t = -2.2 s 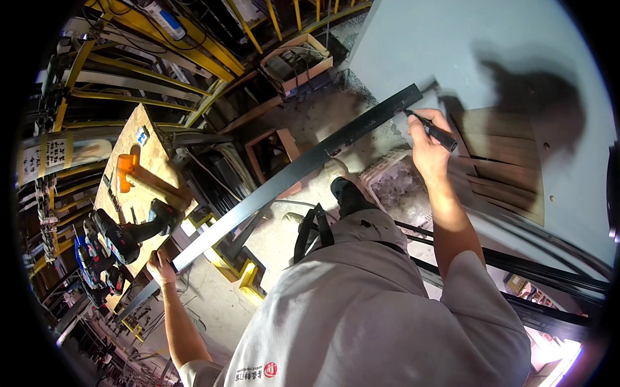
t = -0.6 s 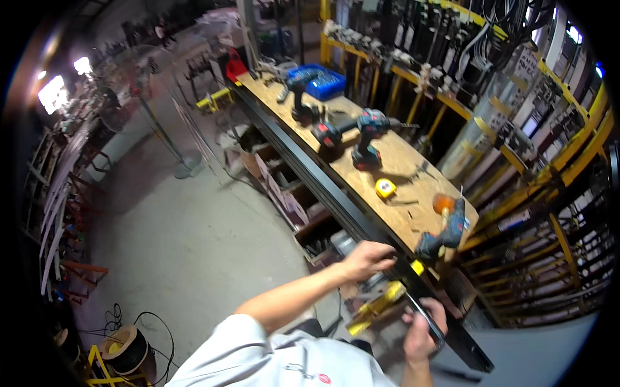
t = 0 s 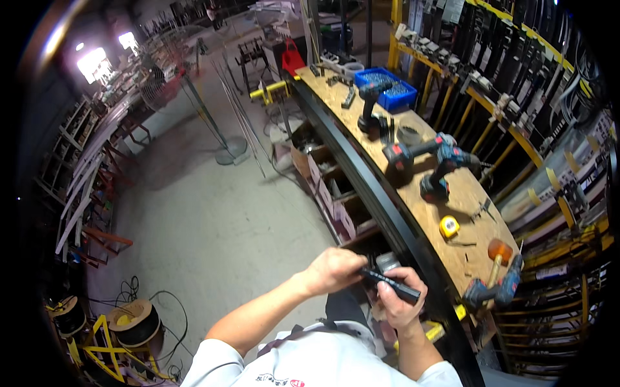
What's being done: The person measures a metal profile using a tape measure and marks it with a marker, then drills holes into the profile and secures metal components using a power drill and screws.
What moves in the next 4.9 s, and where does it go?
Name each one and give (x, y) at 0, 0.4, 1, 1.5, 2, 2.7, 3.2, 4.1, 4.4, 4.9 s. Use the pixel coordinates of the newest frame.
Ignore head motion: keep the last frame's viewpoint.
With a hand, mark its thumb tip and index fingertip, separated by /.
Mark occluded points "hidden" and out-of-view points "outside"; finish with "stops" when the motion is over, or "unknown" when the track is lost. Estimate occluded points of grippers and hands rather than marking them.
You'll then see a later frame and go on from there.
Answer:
black marker pen: (392, 285) (404, 251) (339, 107) (342, 97) (338, 94) stops
wide black metal profile: (380, 211) (380, 211) (330, 118) (329, 141) (338, 154) (326, 107) (304, 91) (325, 104) (326, 117) (355, 176)
left hand: (362, 277)/(366, 264) (378, 246)/(370, 235) (336, 117)/(329, 123) (330, 98)/(324, 97) (337, 180)/(352, 185) (330, 131)/(347, 129) (323, 122)/(338, 119) (330, 117)/(341, 114) (333, 132)/(345, 129) (320, 142)/(333, 145)
right hand: (383, 285)/(387, 277) (392, 240)/(393, 239) (372, 165)/(374, 165) (378, 208)/(392, 208) (407, 278)/(424, 274) (408, 262)/(421, 253) (390, 199)/(412, 182) (391, 199)/(408, 190) (382, 192)/(392, 180) (366, 186)/(371, 183)

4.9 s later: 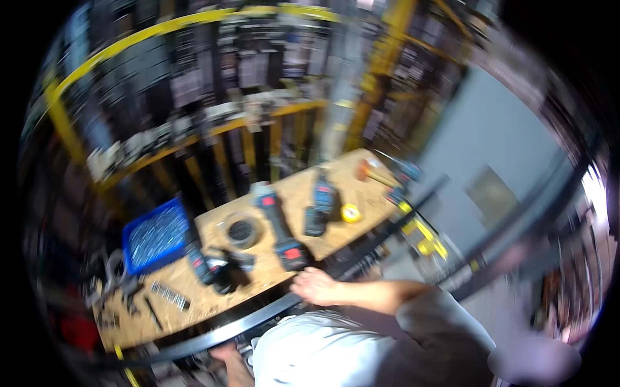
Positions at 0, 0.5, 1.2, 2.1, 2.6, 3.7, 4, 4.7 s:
wide black metal profile: (276, 308) (283, 308) (318, 292) (390, 241) (366, 259) (378, 253) (381, 248) (386, 246)
left hand: (205, 342)/(206, 326) (200, 333)/(204, 324) (291, 334)/(290, 333) (353, 269)/(352, 265) (372, 262)/(368, 257) (353, 279)/(346, 273) (349, 278)/(345, 271) (348, 278)/(344, 271)
right hand: (303, 297)/(301, 291) (293, 303)/(294, 301) (329, 291)/(324, 280) (435, 199)/(444, 196) (434, 189)/(437, 190) (438, 204)/(441, 199) stops

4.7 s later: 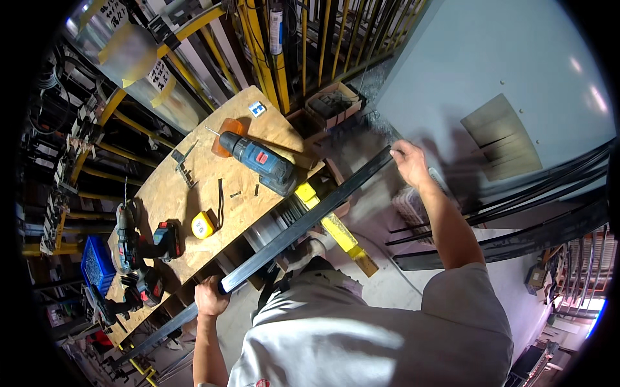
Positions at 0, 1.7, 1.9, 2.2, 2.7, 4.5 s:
wide black metal profile: (257, 263) (245, 259) (218, 278) (212, 258) (193, 265) (166, 301)
clear protective film strip: hidden (285, 379) (312, 306) (190, 352) outside hidden
left hand: (226, 291)/(220, 285) (237, 286)/(222, 275) (221, 277)/(221, 269) (152, 349)/(162, 338) unknown
right hand: (393, 153)/(393, 148) (533, 382)/outside unknown

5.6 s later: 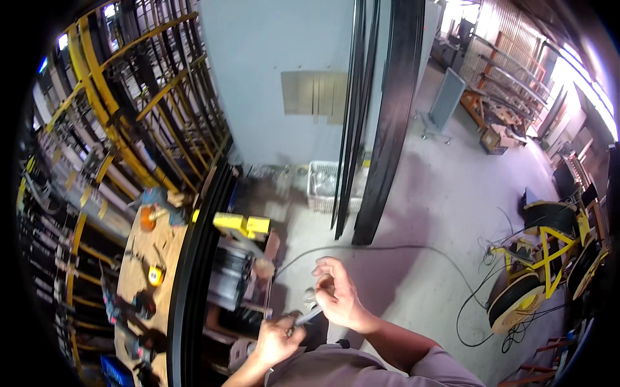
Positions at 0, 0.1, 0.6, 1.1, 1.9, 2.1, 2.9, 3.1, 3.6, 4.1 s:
clear protective film strip: (308, 312) (303, 267) (309, 173) (321, 121) (320, 137) hidden hidden hidden hidden hidden
thin black metal strip: (349, 111) (349, 111) (349, 111) (349, 111) (362, 79) (327, 103) (153, 373) outside outside outside
left hand: (301, 328)/(301, 321) (303, 270)/(302, 255) (296, 190)/(302, 184) (287, 194)/(290, 197) (293, 200)/(290, 200) (293, 214)/(289, 213) (132, 346)/(135, 338) outside/(154, 383) outside outside
right hand: (317, 292)/(310, 282) (317, 273)/(308, 258) (310, 169)/(306, 168) (323, 131)/(324, 128) (347, 74)/(356, 77) (311, 93)/(312, 94) (238, 244)/(230, 243) (233, 238)/(223, 233) (204, 233)/(195, 229) (193, 256)/(186, 253)

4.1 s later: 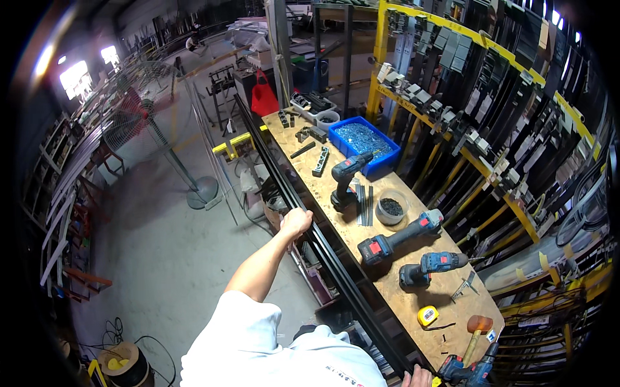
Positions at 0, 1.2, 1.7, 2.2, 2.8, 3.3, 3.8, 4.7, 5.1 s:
wide black metal profile: (334, 266) (402, 367) (409, 379) (408, 378) (394, 353) (380, 340) (382, 342) (414, 376) (408, 374)
thin black metal strip: (317, 238) (383, 352) (386, 367) (384, 366) (362, 330) (361, 327) (367, 325) (386, 357) (376, 362)
blue cordless drill with thin bit: (473, 372) (473, 372) (473, 372) (473, 372) (473, 372) (473, 372) (478, 370) outside outside
left hand: (310, 213)/(303, 221) (402, 369)/(415, 365) (394, 366)/(406, 365) (394, 368)/(406, 366) (395, 374)/(409, 371) (399, 380)/(410, 373) (399, 373)/(410, 369) outside outside
right hand: (408, 373)/(417, 366) outside outside outside outside outside (468, 374)/(480, 369) outside outside

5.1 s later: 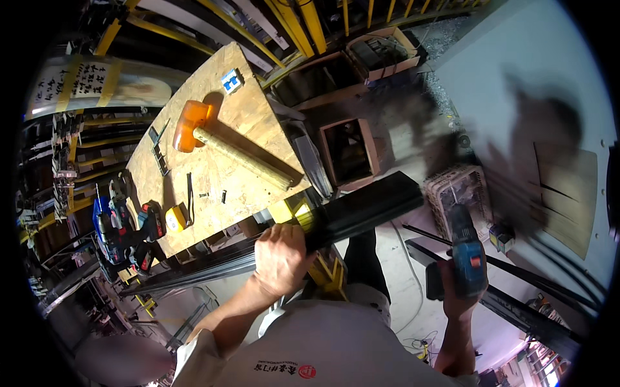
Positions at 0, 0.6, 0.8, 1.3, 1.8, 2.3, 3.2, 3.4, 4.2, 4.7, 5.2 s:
wide black metal profile: (247, 259) (270, 239) (272, 240) (284, 235) (280, 239) (304, 217) (324, 213) stops
thin black metal strip: (247, 268) (259, 256) (262, 258) (270, 252) (252, 259) (282, 241) hidden hidden hidden hidden hidden
blue cordless drill with thin bit: (467, 259) (442, 266) (440, 268) (443, 266) (436, 268) (464, 268) (456, 285) (457, 287) (459, 289) (459, 287) (463, 299)
left hand: (314, 253)/(299, 240) (308, 255)/(302, 238) (313, 253)/(308, 236) (324, 249)/(321, 234) (307, 265)/(299, 242) (378, 241)/(371, 209) (383, 227)/(387, 203) (382, 227)/(385, 203) (383, 230)/(388, 205) (383, 229)/(389, 205) (386, 235)/(390, 209)
right hand: (446, 266)/(458, 256) (428, 270)/(441, 252) (426, 269)/(440, 251) (425, 265)/(442, 244) (421, 273)/(437, 249) (447, 281)/(466, 251) (432, 307)/(464, 258) (439, 305)/(464, 258) (445, 300)/(467, 260) (445, 300)/(463, 259) (444, 298)/(466, 272)

